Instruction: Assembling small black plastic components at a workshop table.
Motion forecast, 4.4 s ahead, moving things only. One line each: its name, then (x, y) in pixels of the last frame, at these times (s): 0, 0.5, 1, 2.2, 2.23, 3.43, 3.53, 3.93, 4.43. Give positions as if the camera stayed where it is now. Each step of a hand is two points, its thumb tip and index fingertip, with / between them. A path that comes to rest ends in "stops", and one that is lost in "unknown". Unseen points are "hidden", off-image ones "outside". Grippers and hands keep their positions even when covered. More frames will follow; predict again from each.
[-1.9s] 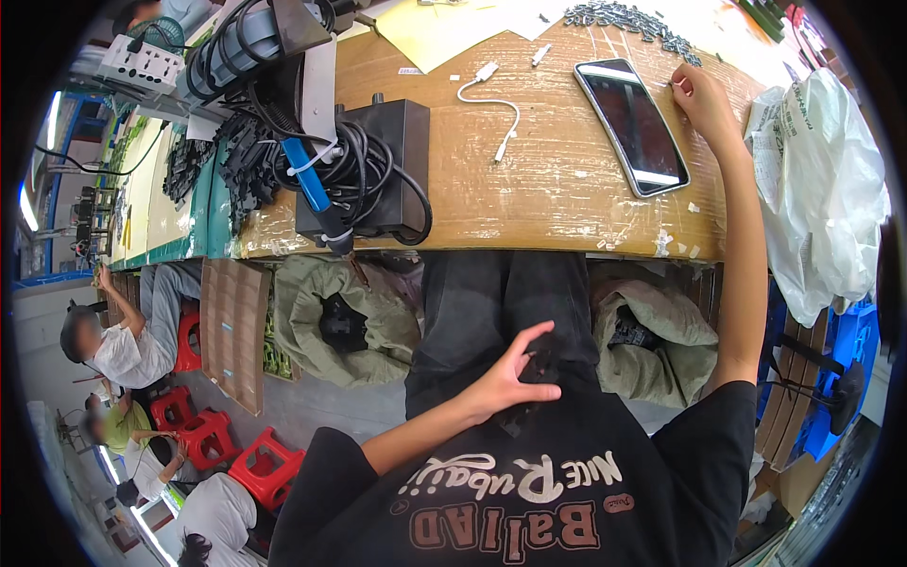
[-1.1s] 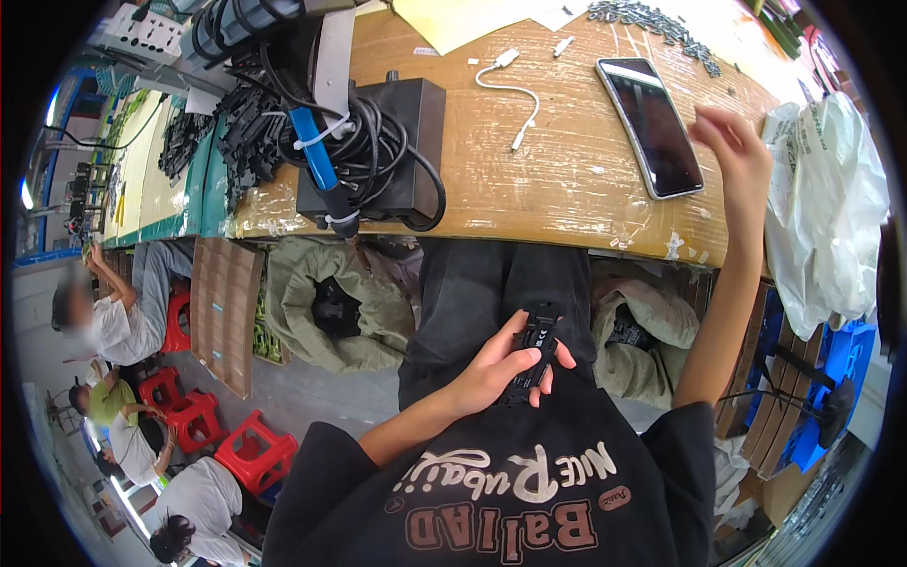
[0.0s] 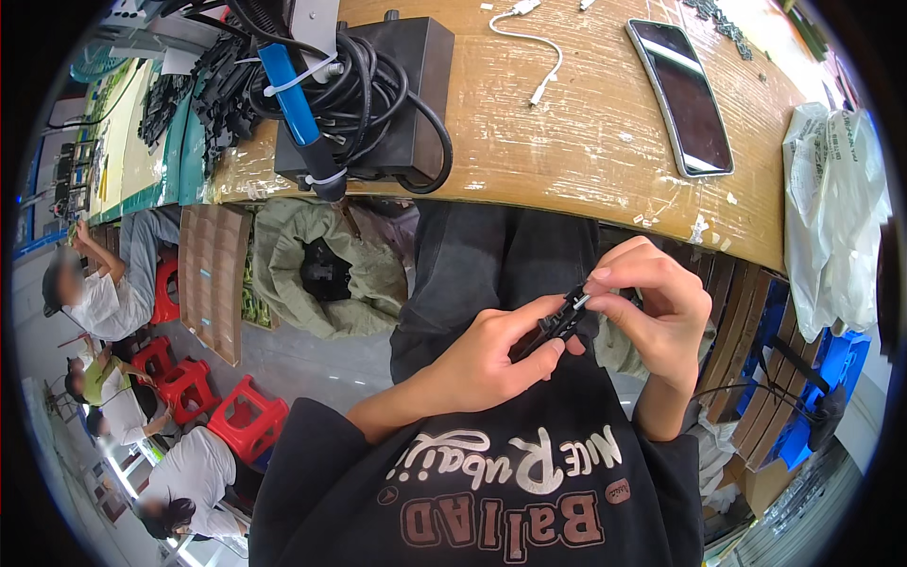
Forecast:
black plastic chassis: (550, 326) (550, 329) (543, 331) (433, 360) (426, 355) (399, 300) (399, 301) (398, 294) (391, 299)
small silver metal clip: (582, 302) (582, 302) (572, 305) hidden hidden (380, 232) (380, 232) (379, 227) (370, 228)
left hand: (559, 348)/(570, 307) (553, 347)/(575, 313) (548, 347)/(569, 315) (450, 332)/(499, 332) (435, 329)/(482, 330) (393, 276)/(383, 257) (395, 283)/(383, 257) (401, 283)/(383, 246) (394, 283)/(377, 242)
right hand: (594, 299)/(603, 278) (596, 301)/(599, 277) (588, 302)/(588, 250) (503, 321)/(494, 310) (491, 318)/(481, 306) (431, 353)/(427, 296) (432, 352)/(427, 296) (429, 345)/(425, 290) (421, 353)/(420, 294)

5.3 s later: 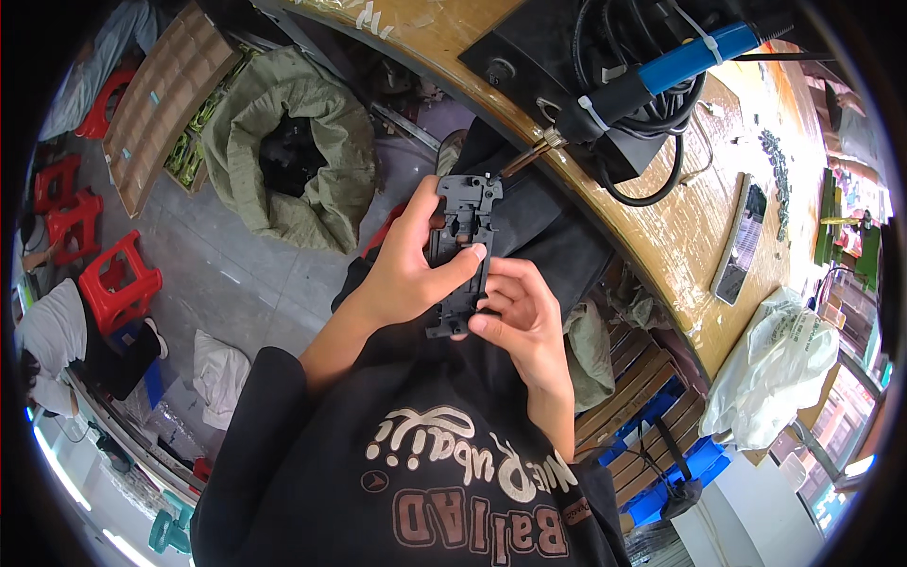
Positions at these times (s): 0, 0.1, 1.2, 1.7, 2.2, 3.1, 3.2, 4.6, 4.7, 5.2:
black plastic chassis: (462, 254) (464, 246) (556, 343) hidden hidden hidden hidden hidden hidden hidden
left hand: (479, 254)/(473, 194) (484, 249)/(473, 190) (328, 198)/(324, 194) (302, 172)/(292, 173) (306, 119)/(302, 142) (301, 153)/(296, 165) (297, 155)/(290, 167) unknown
right hand: (473, 320)/(483, 264) (477, 306)/(485, 255) (565, 355)/(576, 353) (581, 367)/(591, 359) (604, 359)/(615, 351) (707, 338)/(731, 339) (710, 341)/(734, 343) (736, 340)/(746, 333) (735, 329)/(747, 321) (770, 264)/(777, 262)

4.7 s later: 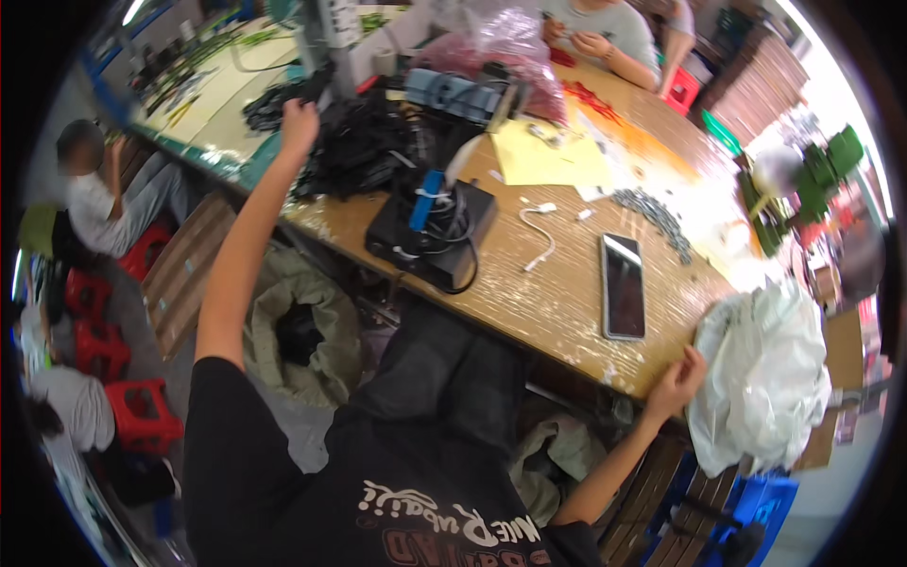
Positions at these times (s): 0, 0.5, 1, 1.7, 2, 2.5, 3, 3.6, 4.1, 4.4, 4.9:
black plastic chassis: (315, 85) (260, 144) (422, 421) (479, 423) (476, 417) (469, 434) (472, 431) (481, 417) (568, 295) (568, 300) (575, 298)
left hand: (318, 102)/(311, 100) (242, 177)/(253, 164) (418, 404)/(430, 403) (487, 446)/(502, 419) (484, 438)/(492, 416) (477, 453)/(488, 433) (474, 452)/(489, 432) (488, 426)/(493, 415) (582, 302)/(573, 286) (581, 305)/(569, 278) (583, 312)/(577, 282)
right hand: (683, 367)/(690, 353) (696, 296)/(703, 290) (695, 293)/(693, 289) (655, 332)/(663, 328) (650, 332)/(660, 325) (563, 197)/(570, 185) (620, 210)/(627, 205) (622, 214)/(627, 213) (598, 248)/(599, 245) (600, 262)/(598, 253) (599, 277)/(599, 267)

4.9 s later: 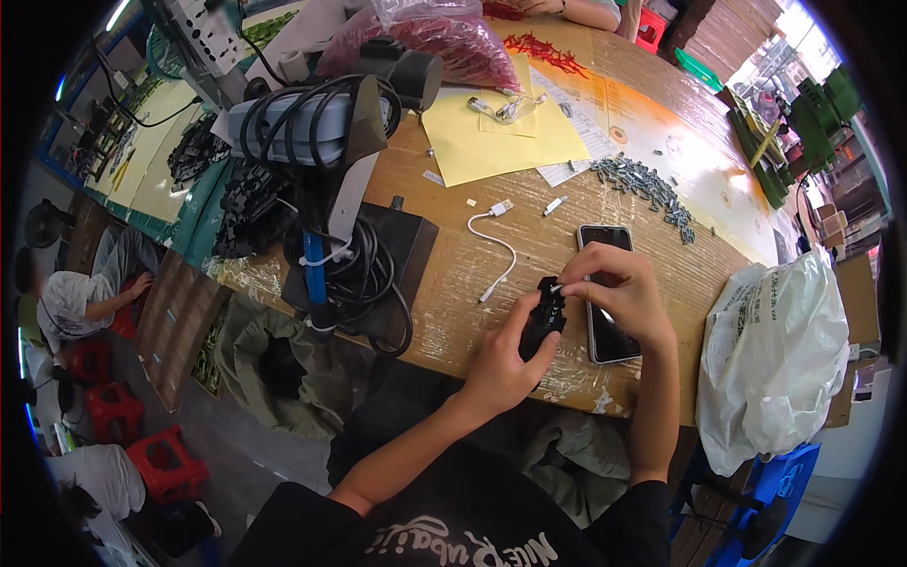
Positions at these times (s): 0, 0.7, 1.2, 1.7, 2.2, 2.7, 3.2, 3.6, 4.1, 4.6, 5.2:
right hand: (569, 293)/(567, 281) (570, 295)/(568, 285) (567, 293)/(566, 273) (575, 295)/(572, 268) (578, 288)/(574, 255) (571, 287)/(566, 257) (569, 286)/(570, 247) (571, 283)/(576, 244) (576, 285)/(574, 249) (571, 284)/(570, 247) (566, 282)/(562, 257)

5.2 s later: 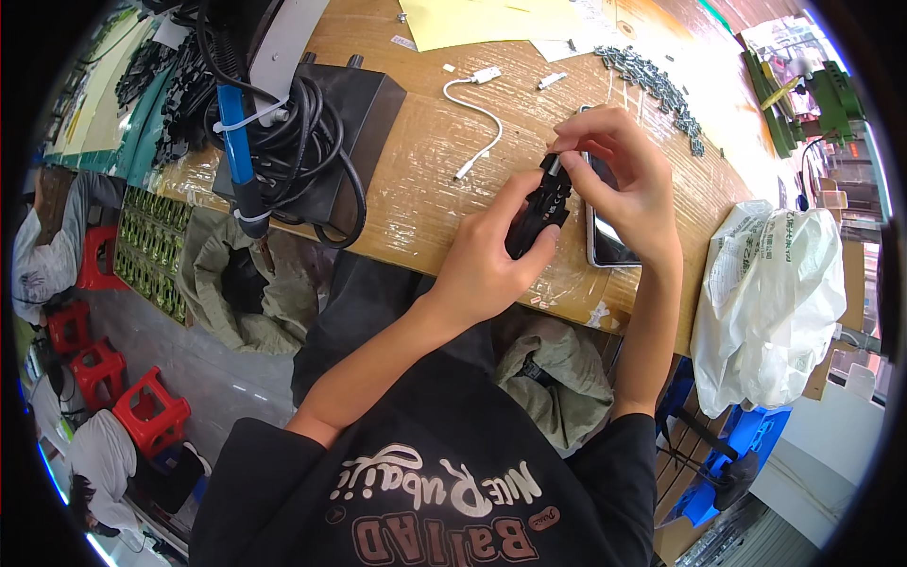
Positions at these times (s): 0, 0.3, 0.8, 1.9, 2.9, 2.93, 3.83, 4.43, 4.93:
black plastic chassis: (539, 208) (535, 207) (509, 331) (323, 334) (323, 329) (321, 329) (322, 312) (329, 317) (465, 304)
small silver metal clip: (554, 166) (552, 163) hidden (305, 270) (303, 263) (301, 263) (312, 252) (316, 260) hidden
left hand: (553, 234)/(543, 183) (552, 233)/(541, 182) (515, 302)/(541, 287) (316, 314)/(321, 293) (319, 308)/(325, 285) (320, 307)/(325, 285) (316, 307)/(308, 269) (323, 314)/(327, 281) (363, 309)/(359, 287)
right hand: (568, 161)/(565, 129) (566, 168)/(559, 134) (565, 278)/(572, 261) (338, 378)/(343, 343) (328, 370)/(344, 333) (328, 369)/(343, 332) (346, 344)/(344, 306) (347, 355)/(347, 317) (472, 328)/(484, 312)

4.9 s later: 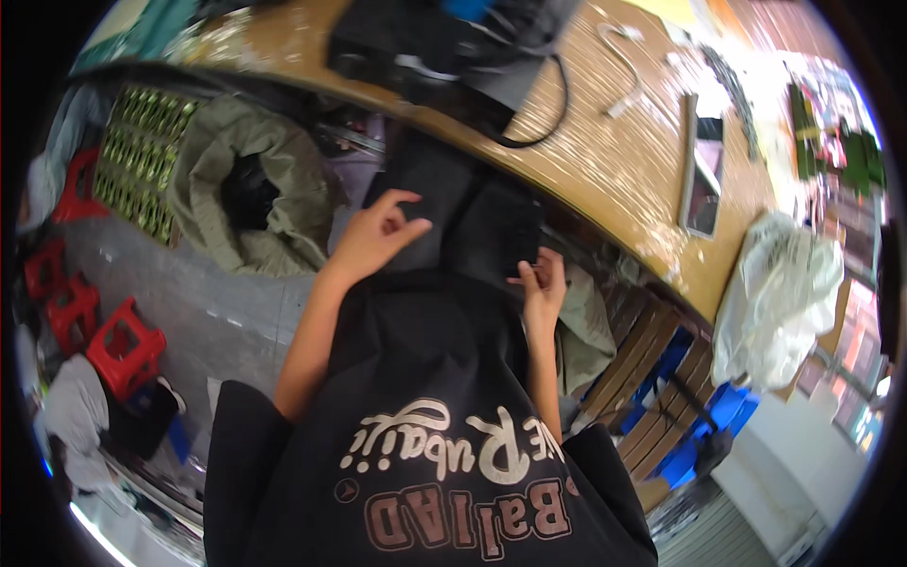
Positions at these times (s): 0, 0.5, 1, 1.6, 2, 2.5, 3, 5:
black plastic chassis: (519, 238) (534, 345) hidden hidden hidden hidden hidden hidden
black plastic chassis: hidden hidden hidden outside outside outside hidden (657, 139)
left hand: (422, 228)/(416, 204) (393, 197)/(391, 192) (293, 149)/(292, 144) outside outside outside unknown
right hand: (523, 264)/(536, 249) (537, 354)/(542, 346) (696, 300)/(704, 279) (732, 130)/(733, 126) (735, 130)/(738, 133) (736, 125)/(739, 128) (725, 122)/(732, 123) (727, 169)/(744, 165)

